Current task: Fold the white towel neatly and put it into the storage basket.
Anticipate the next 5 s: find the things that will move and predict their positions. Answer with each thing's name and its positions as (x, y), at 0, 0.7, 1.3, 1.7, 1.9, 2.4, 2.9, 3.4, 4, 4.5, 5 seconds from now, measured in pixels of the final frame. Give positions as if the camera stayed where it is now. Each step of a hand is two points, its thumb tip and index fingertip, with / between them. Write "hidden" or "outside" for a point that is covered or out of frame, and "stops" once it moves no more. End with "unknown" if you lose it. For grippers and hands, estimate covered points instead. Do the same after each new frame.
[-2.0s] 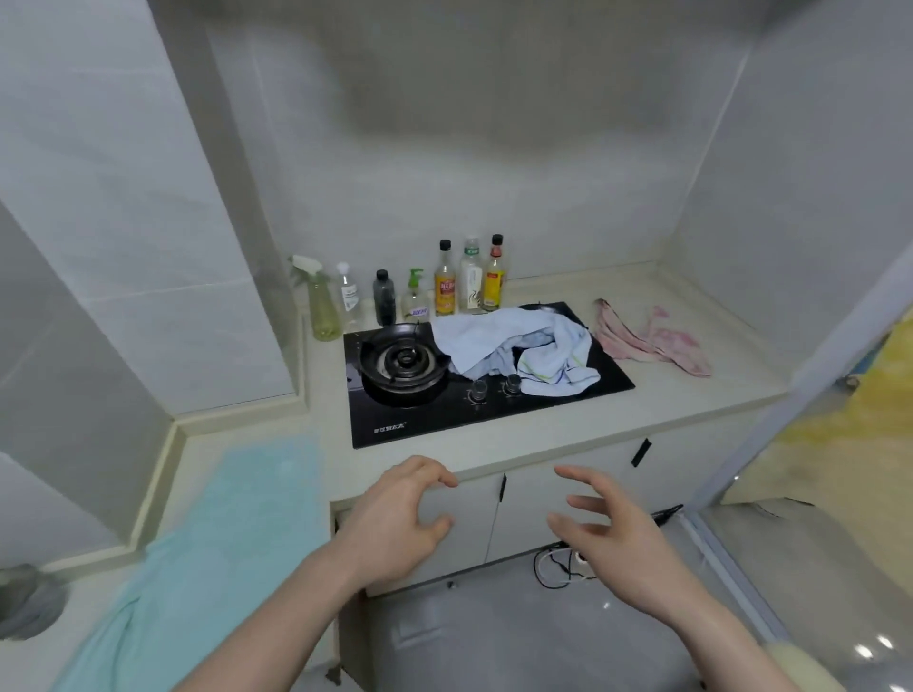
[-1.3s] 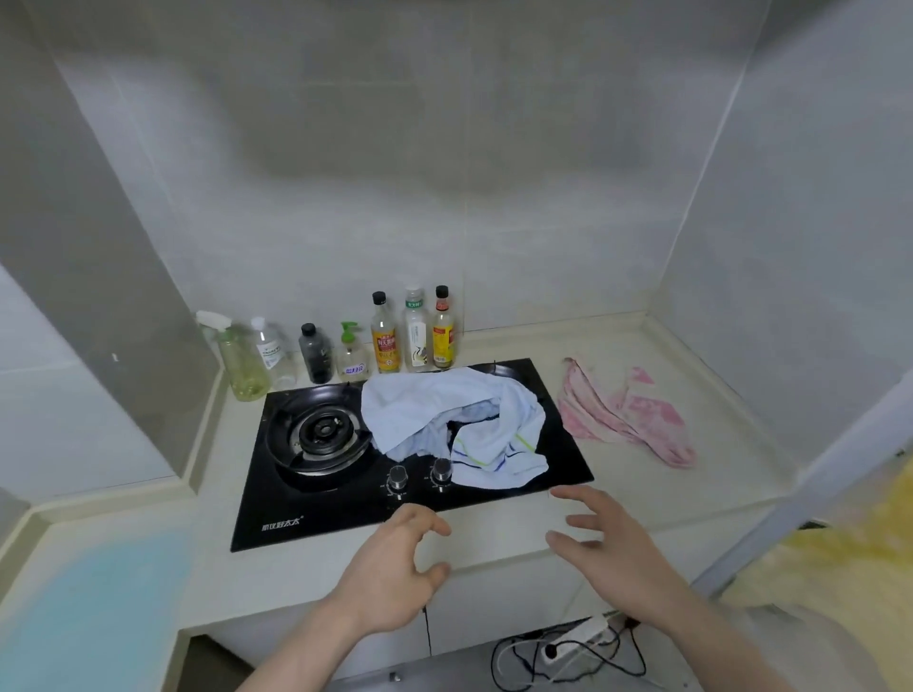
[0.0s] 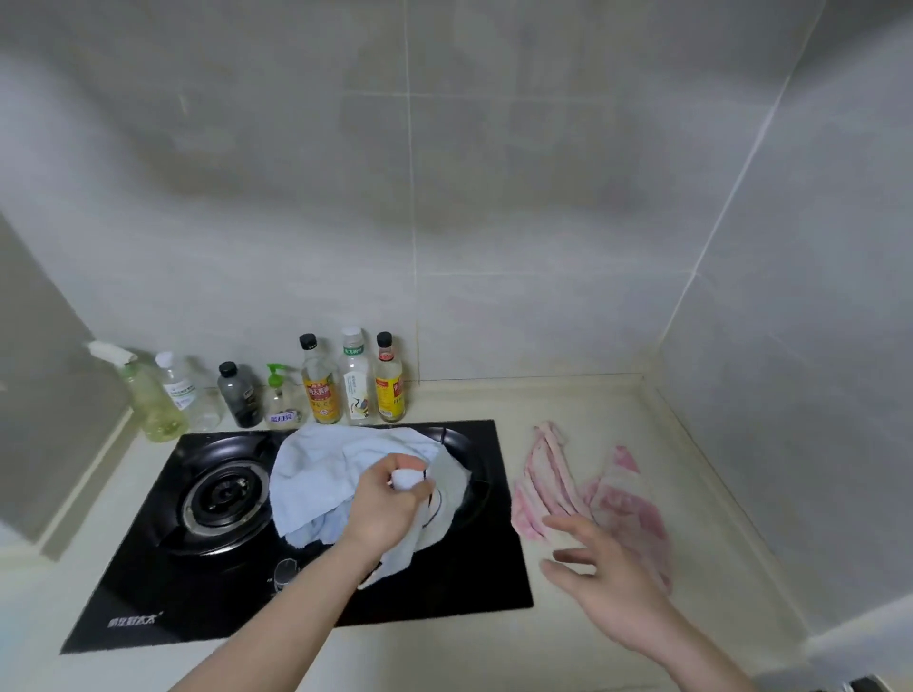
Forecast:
pale blue-white towel with black, blue and green stripes: (364, 482) (419, 479) (470, 447) (488, 402) (540, 376) (626, 354) (597, 366) (587, 321) (613, 301) (636, 520) (568, 603)
left hand: (430, 484)/(425, 472) (443, 297)/(494, 264) (489, 353)/(490, 297) (462, 264)/(461, 248) (497, 179)/(490, 177) (586, 87)/(537, 142) (539, 140)/(512, 181) (545, 60)/(540, 109) (599, 70)/(540, 149) (606, 504)/(516, 532) outside
right hand: (541, 562)/(541, 522) (520, 539)/(511, 477) (603, 410)/(601, 418) (641, 301)/(647, 294) (667, 223)/(687, 211) (799, 105)/(740, 177) (742, 147)/(718, 203) (738, 82)/(740, 126) (855, 112)/(827, 160) (762, 439)/(797, 455) (674, 639)/(688, 663)

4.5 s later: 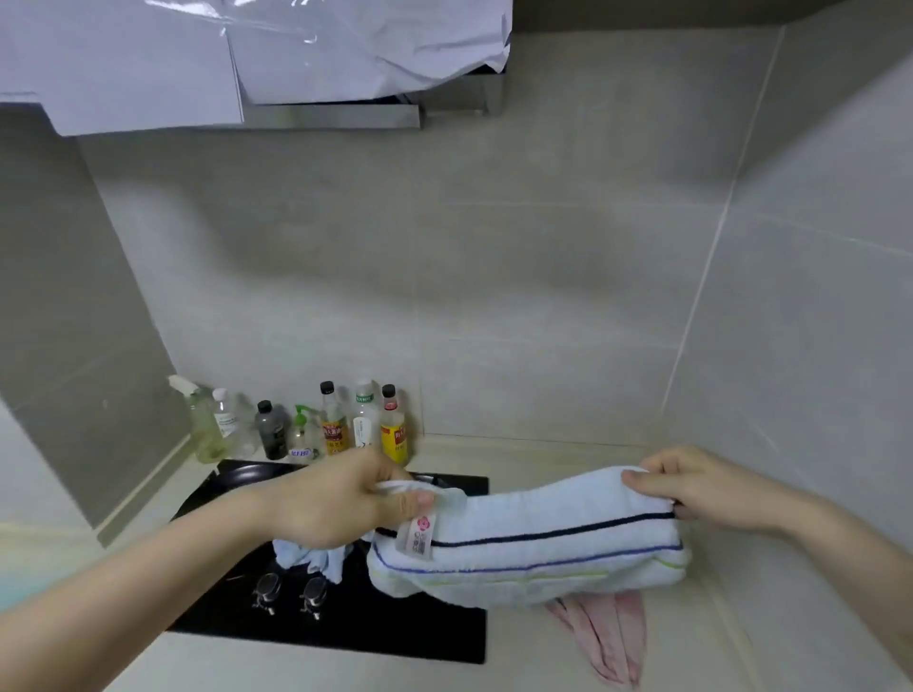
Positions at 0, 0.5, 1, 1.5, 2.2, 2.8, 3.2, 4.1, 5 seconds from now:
pale blue-white towel with black, blue and green stripes: (528, 549) (476, 637) (471, 642) (501, 626) (491, 570) (483, 553) (486, 551) (485, 559) (485, 547)
left hand: (435, 494)/(367, 509) outside outside (424, 554)/(392, 570) (426, 481)/(419, 495) (414, 477)/(416, 484) (417, 477)/(420, 483) (435, 497)/(420, 484) (430, 481)/(428, 476)
right hand: (617, 475)/(656, 495) (557, 676)/outside (572, 678)/outside (574, 549)/(586, 564) (554, 492)/(558, 498) (548, 484)/(541, 482) (547, 478)/(540, 477) (533, 505)/(544, 479) (549, 487)/(558, 482)

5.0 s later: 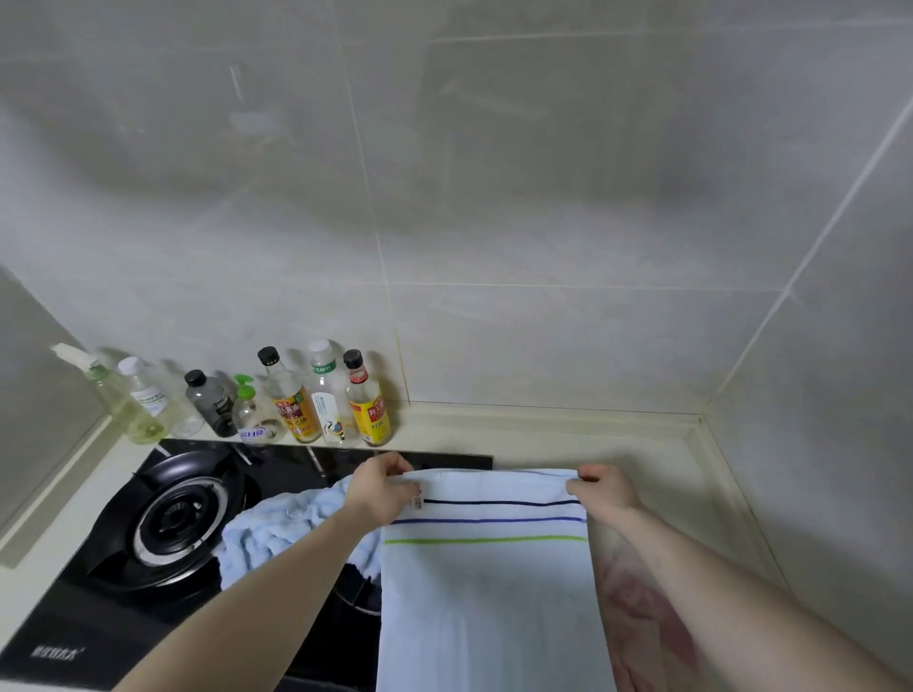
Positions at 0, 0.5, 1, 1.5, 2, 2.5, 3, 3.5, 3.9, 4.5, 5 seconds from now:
pale blue-white towel with black, blue and green stripes: (488, 588) (495, 647) (501, 680) (493, 685) (497, 680) (495, 682) outside outside outside outside outside
left hand: (413, 489)/(409, 484) (413, 527)/(402, 528) (400, 630)/(394, 630) outside outside outside outside outside outside outside outside
right hand: (576, 493)/(591, 495) (595, 537)/(585, 525) (615, 621)/(604, 619) outside outside outside outside outside outside outside outside

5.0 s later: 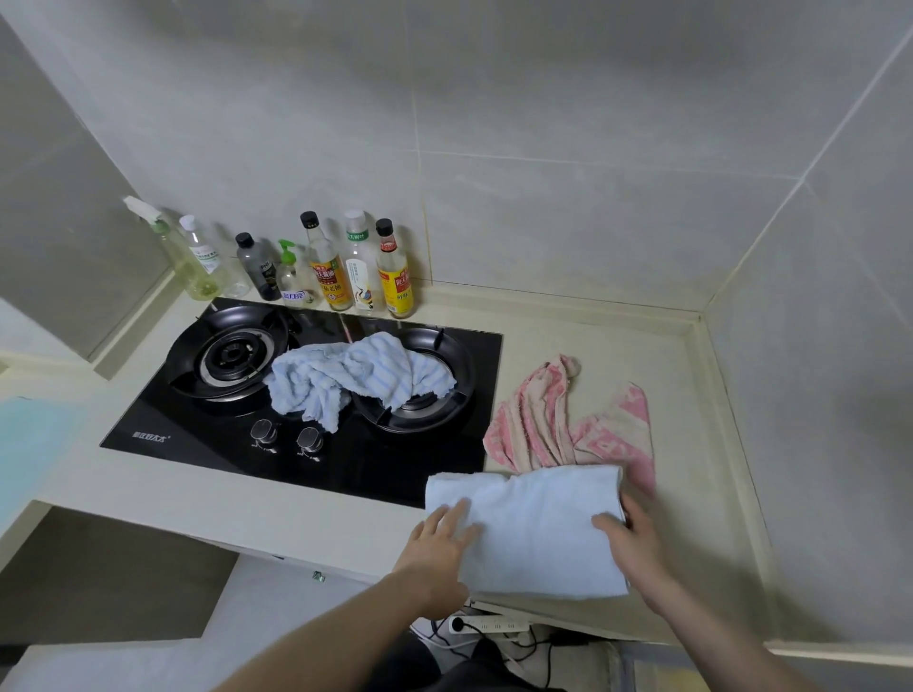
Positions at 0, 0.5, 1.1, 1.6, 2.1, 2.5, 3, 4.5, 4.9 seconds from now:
pale blue-white towel with black, blue and green stripes: (528, 531) (477, 530) (472, 529) (476, 527) (474, 532) (479, 530) (491, 535) (505, 536) (503, 538)
left hand: (456, 584)/(480, 521) (422, 548)/(438, 509) (411, 527)/(417, 492) (462, 498)/(457, 455) (463, 500)/(448, 498) (459, 496)/(460, 499) (460, 511)/(461, 507) (465, 553)/(478, 536) (463, 560)/(475, 534)
right hand: (596, 523)/(591, 491) (487, 518)/(484, 474) (471, 539)/(467, 506) (477, 565)/(477, 521) (485, 576)/(474, 537) (493, 576)/(477, 540) (524, 520)/(516, 491) (537, 563)/(533, 548) (522, 544)/(531, 549)

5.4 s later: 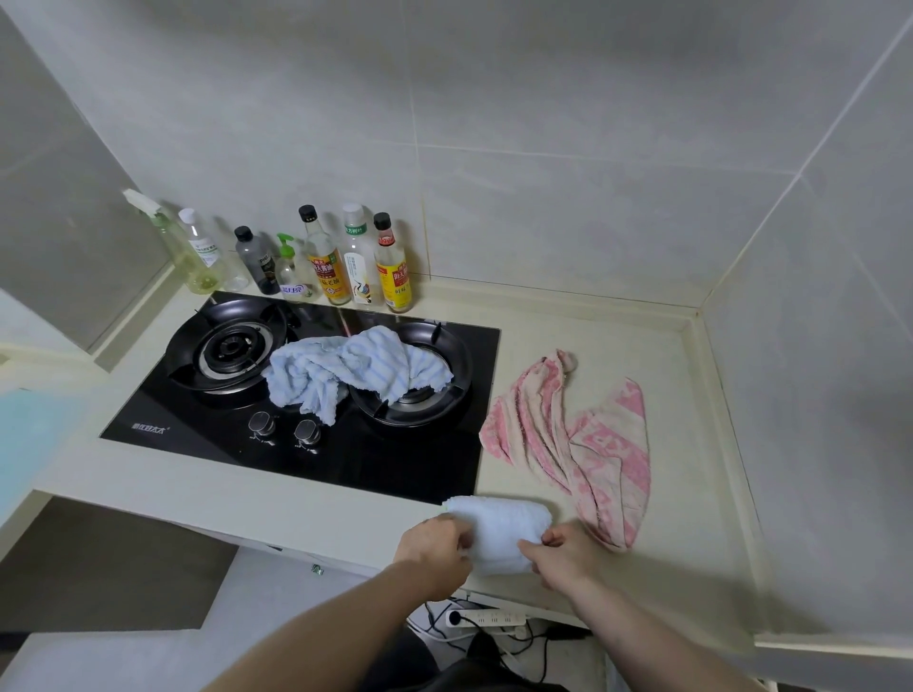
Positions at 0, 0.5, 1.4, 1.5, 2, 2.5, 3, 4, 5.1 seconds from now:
pale blue-white towel with black, blue and green stripes: (498, 534) (495, 532) (497, 538) (493, 540) (357, 539) outside outside hidden hidden
left hand: (460, 551)/(467, 546) (463, 548)/(468, 546) (461, 539)/(444, 539) (459, 541)/(448, 540) (317, 554)/(304, 551) outside outside unknown
right hand: (516, 549)/(535, 551) (518, 533)/(540, 547) (532, 557)/(538, 544) (524, 559)/(531, 547) (395, 542)/(400, 527) (1, 666)/(29, 622) outside unknown

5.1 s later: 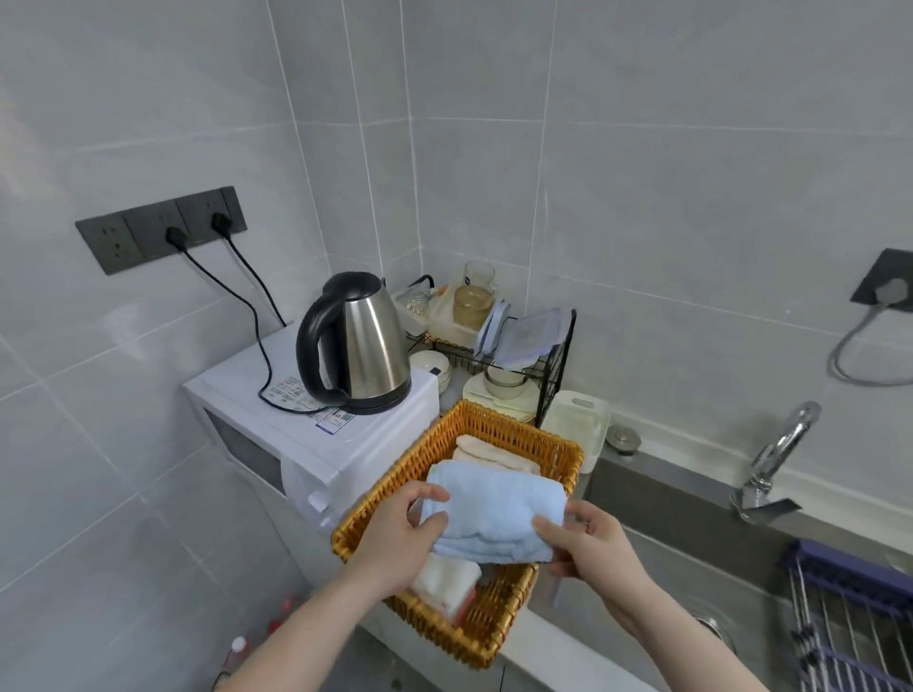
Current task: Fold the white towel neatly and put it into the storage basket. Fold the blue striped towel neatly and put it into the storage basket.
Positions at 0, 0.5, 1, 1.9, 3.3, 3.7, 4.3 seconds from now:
pale blue-white towel with black, blue and green stripes: (494, 511) (492, 455) (499, 447) (493, 445) (498, 456) (498, 456) hidden
left hand: (445, 512)/(449, 496) (455, 451)/(455, 430) (470, 440)/(471, 423) (469, 448)/(487, 431) (459, 459)/(486, 435) (560, 566)/(604, 539) unknown
right hand: (534, 522)/(542, 517) (519, 469)/(532, 469) (520, 453)/(539, 459) (507, 457)/(514, 434) (516, 482)/(541, 455) (625, 652)/(666, 617) unknown

